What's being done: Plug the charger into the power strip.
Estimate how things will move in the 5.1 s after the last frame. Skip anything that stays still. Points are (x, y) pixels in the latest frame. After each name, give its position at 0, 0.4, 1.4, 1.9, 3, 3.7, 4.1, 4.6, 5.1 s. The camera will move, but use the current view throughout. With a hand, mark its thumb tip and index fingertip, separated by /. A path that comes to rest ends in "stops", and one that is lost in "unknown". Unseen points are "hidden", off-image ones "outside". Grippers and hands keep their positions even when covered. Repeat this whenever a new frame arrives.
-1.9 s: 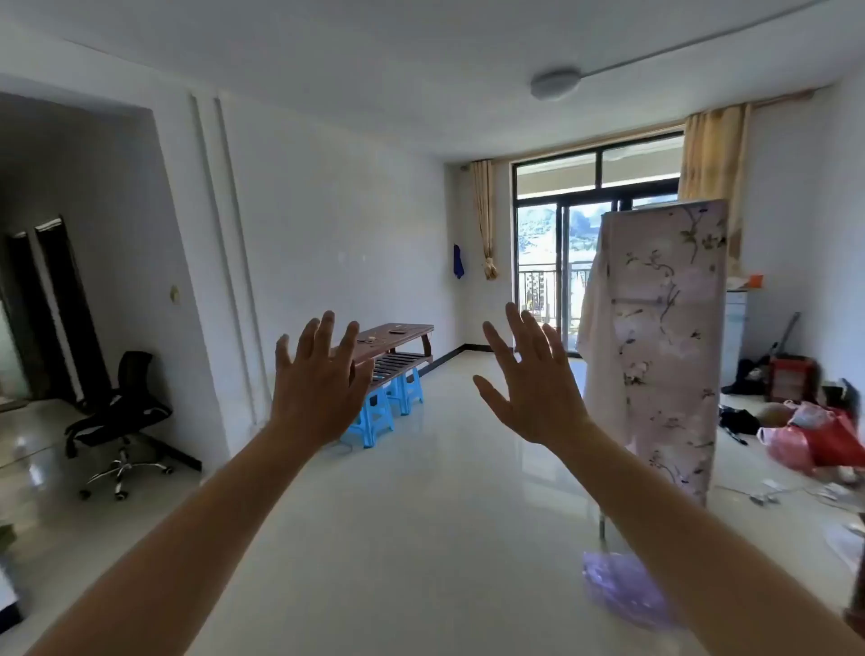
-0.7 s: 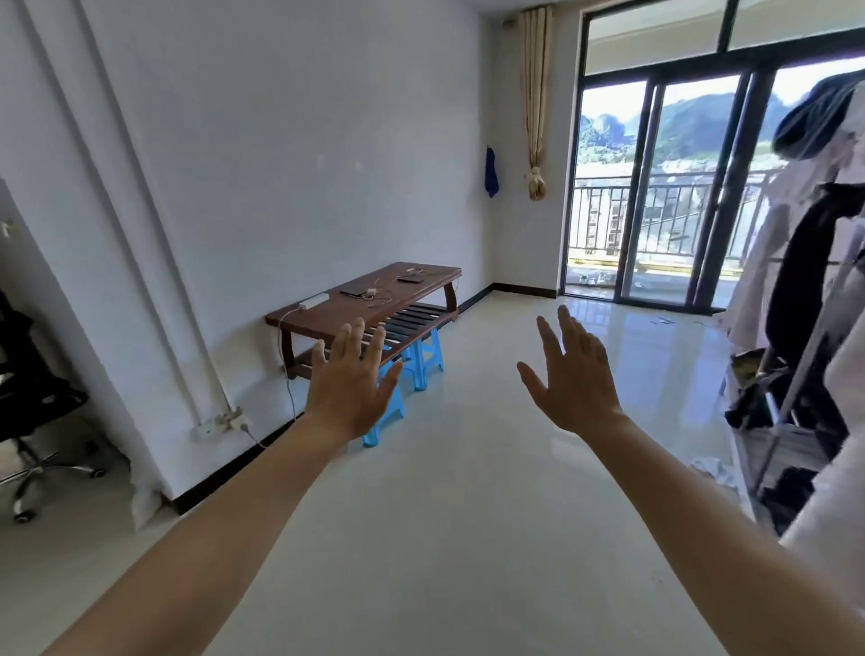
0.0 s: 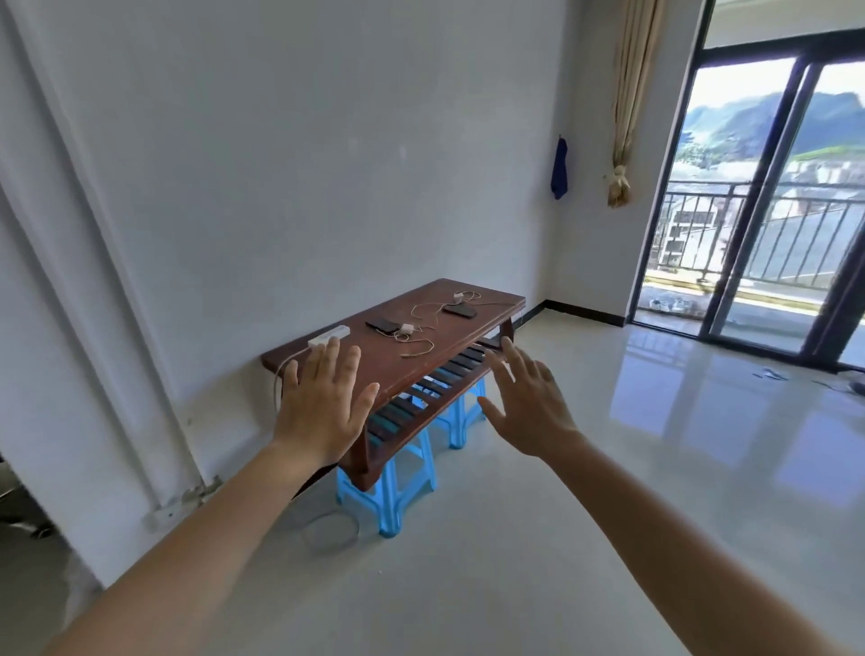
black smartphone: (383, 325) (383, 325) (383, 325) (383, 325) (373, 315) (366, 313) stops
white charger plug: (407, 329) (407, 329) (407, 329) (407, 329) (414, 316) (350, 314) (331, 331) (327, 332) (325, 334)
white charging cable: (416, 345) (416, 345) (416, 345) (416, 345) (416, 345) (404, 322) stops
left hand: (373, 383)/(351, 349) (413, 342)/(403, 326) (389, 328)/(378, 327) (387, 331)/(374, 337) (386, 328)/(363, 327) (340, 348)/(320, 341) stops
right hand: (480, 398)/(493, 352) (481, 339)/(491, 316) (422, 318)/(420, 312) (408, 329)/(410, 327) (414, 317)/(418, 314) (354, 311)/(350, 308) (337, 325)/(332, 325) (331, 324)/(324, 325) (326, 322)/(315, 327)

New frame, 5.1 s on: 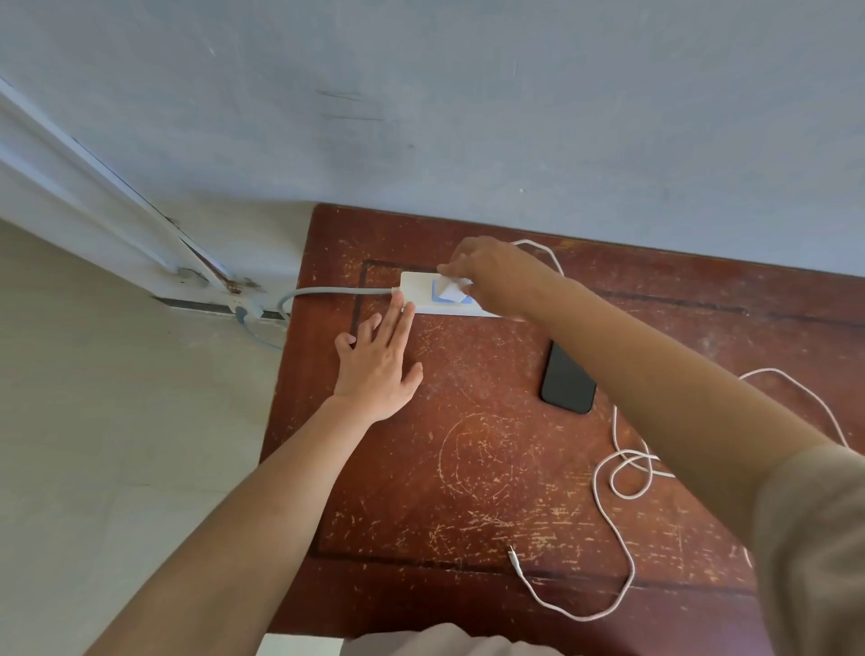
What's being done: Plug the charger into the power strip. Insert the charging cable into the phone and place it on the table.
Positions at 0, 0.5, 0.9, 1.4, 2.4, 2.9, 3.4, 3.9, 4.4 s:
black smartphone: (569, 377) (569, 377) (569, 377) (569, 377) (619, 363) (542, 426) (532, 423) (645, 430) (768, 460)
white charger plug: (454, 288) (424, 289) (422, 289) (431, 284) stops
white charging cable: (626, 464) (621, 462) (615, 469) (656, 447) (656, 447) (636, 459) (651, 460) (760, 527) (750, 570)
left hand: (422, 362)/(406, 302) (422, 363)/(405, 303) (421, 364)/(406, 305) (412, 362)/(404, 302) (606, 400)/(563, 335) (517, 462)/(485, 390) (526, 434)/(487, 370) (634, 382)/(596, 361) (658, 351)/(698, 338)
right hand: (470, 277)/(438, 262) (447, 291)/(434, 274) (455, 286)/(442, 279) (459, 304)/(441, 253) (616, 540)/(637, 496) (507, 577)/(525, 542) (620, 494)/(619, 497) (719, 478)/(674, 464) (834, 488)/(790, 496)

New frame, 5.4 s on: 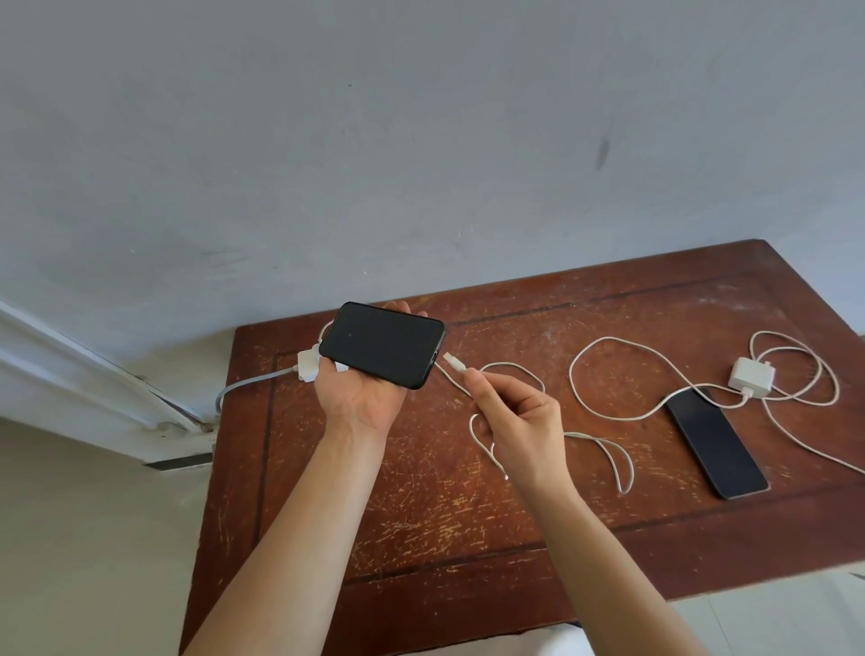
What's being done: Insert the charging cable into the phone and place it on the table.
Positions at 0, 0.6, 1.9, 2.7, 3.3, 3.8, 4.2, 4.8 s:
black smartphone: (383, 344) (380, 336) (390, 337) (413, 353) (417, 358) (414, 370) (389, 418) (362, 442)
white charging cable: (507, 413) (508, 414) (507, 422) (499, 429) stops
left hand: (336, 332)/(381, 308) (336, 318)/(380, 298) (341, 303)/(393, 294) (376, 344)/(410, 327) (389, 352)/(403, 339) (393, 383)/(403, 348) (366, 435)/(374, 408) (334, 460)/(341, 434)
right hand: (473, 372)/(461, 376) (458, 371)/(450, 369) (456, 373)/(449, 384) (466, 393)/(452, 393) (466, 398)/(451, 398) (460, 408)/(448, 410) (426, 455)/(420, 452) (402, 498)/(388, 469)

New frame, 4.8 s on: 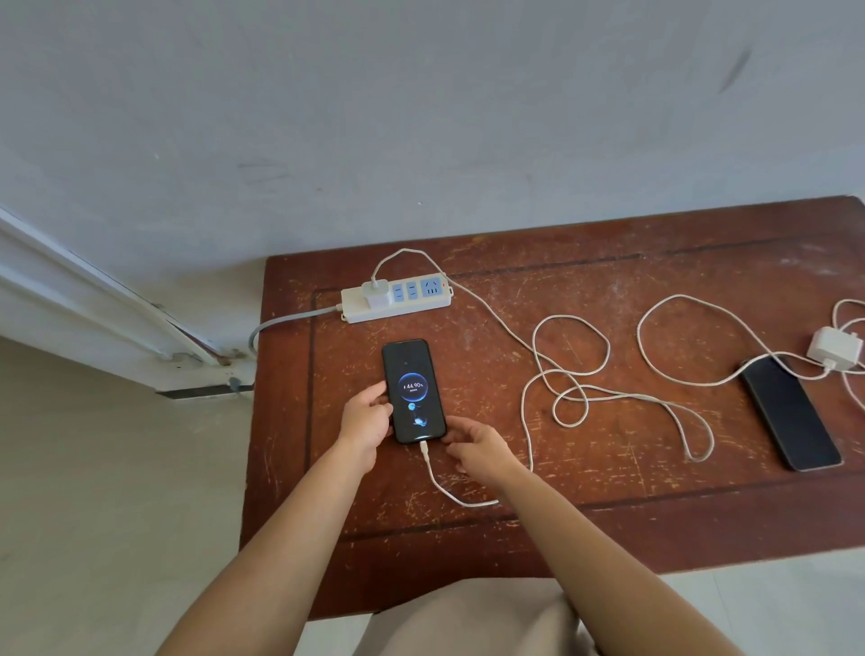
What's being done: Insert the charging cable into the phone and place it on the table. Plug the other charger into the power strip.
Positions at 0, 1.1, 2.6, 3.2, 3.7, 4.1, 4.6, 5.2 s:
white charger plug: (835, 348) (835, 348) (849, 340) (712, 252) (492, 279) (446, 284) (430, 285) (431, 286)
white charging cable: (770, 358) (770, 358) (832, 370) outside (771, 340) (726, 360) (713, 363) (721, 366)
left hand: (385, 408)/(391, 381) (422, 401)/(407, 370) (689, 404)/(672, 377) (559, 362)/(534, 329) (412, 337)/(400, 307) (405, 324)/(390, 295) (398, 332)/(392, 294) (396, 334)/(392, 295)
right hand: (458, 451)/(441, 421) (508, 408)/(522, 370) (817, 341)/(849, 349) (695, 277)/(727, 239) (500, 299)/(499, 258) (459, 298)/(453, 268) (437, 296)/(424, 276) (438, 297)/(432, 279)

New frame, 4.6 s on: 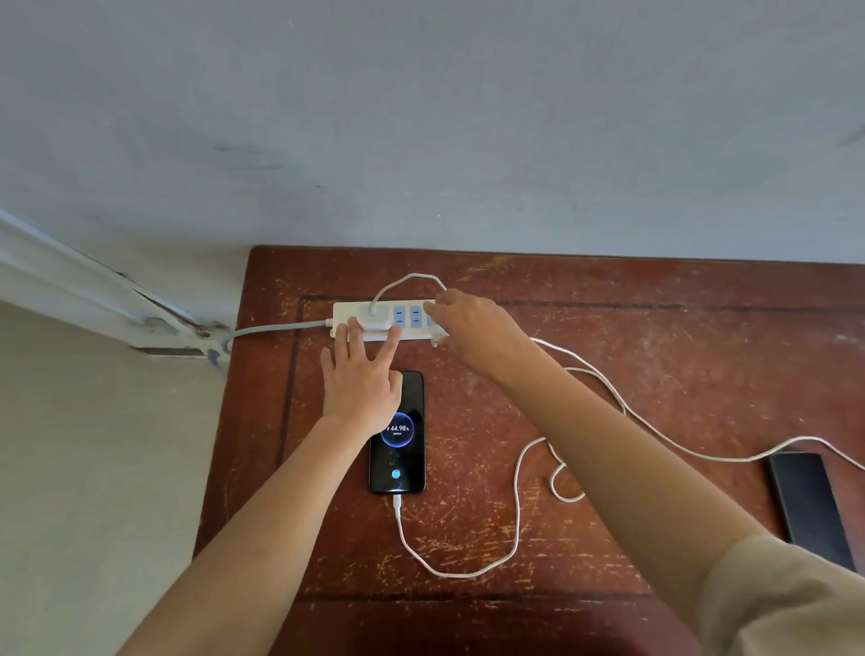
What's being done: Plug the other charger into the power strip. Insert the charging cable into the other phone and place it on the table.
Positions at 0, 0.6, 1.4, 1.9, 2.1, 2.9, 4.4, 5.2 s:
black smartphone in a case: (812, 509) (812, 509) (812, 509) (812, 509) (802, 511) (770, 506) (843, 444) (804, 440)
white charging cable: (743, 457) (748, 455) (853, 459) (853, 459) (853, 459) (822, 454) outside outside
left hand: (393, 364)/(393, 320) (391, 366)/(392, 319) (474, 440)/(463, 396) (692, 486)/(685, 434) (758, 508)/(742, 472) (839, 526)/(791, 445) outside outside
right hand: (444, 335)/(432, 307) (445, 335)/(441, 311) (568, 439)/(610, 396) (787, 554)/(835, 537) (821, 564)/outside outside outside outside

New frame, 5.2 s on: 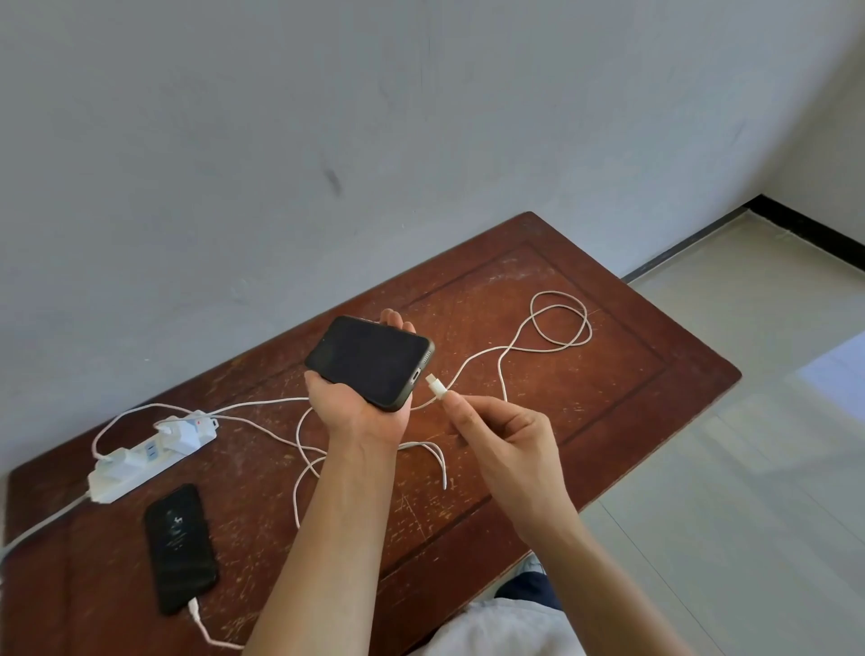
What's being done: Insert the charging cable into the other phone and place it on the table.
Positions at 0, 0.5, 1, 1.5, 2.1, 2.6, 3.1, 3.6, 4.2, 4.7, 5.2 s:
black smartphone in a case: (370, 363) (349, 354) (350, 340) (368, 339) (385, 342) (398, 338) (393, 341) (404, 347) (426, 387) (491, 415) (505, 397)
white charging cable: (511, 346) (511, 351) (513, 352) (517, 353) (519, 350) (511, 347) (511, 347) (511, 347) (518, 349) (526, 348) (541, 348)
left hand: (332, 344)/(371, 320) (295, 332)/(357, 308) (289, 325)/(361, 299) (306, 317)/(385, 293) (327, 316)/(400, 302) (348, 296)/(417, 295) (337, 301)/(410, 298) (342, 309)/(407, 307) (382, 378)/(427, 366) (469, 402)/(482, 402) (488, 384)/(494, 384)
right hand: (453, 397)/(439, 404) (437, 402)/(428, 409) (445, 397)/(432, 402) (455, 398)/(441, 411) (455, 389)/(445, 404) (475, 357)/(450, 381) (466, 364)/(444, 385) (478, 377)/(456, 394) (498, 448)/(494, 463) (581, 406)/(577, 401) (598, 386)/(595, 383)

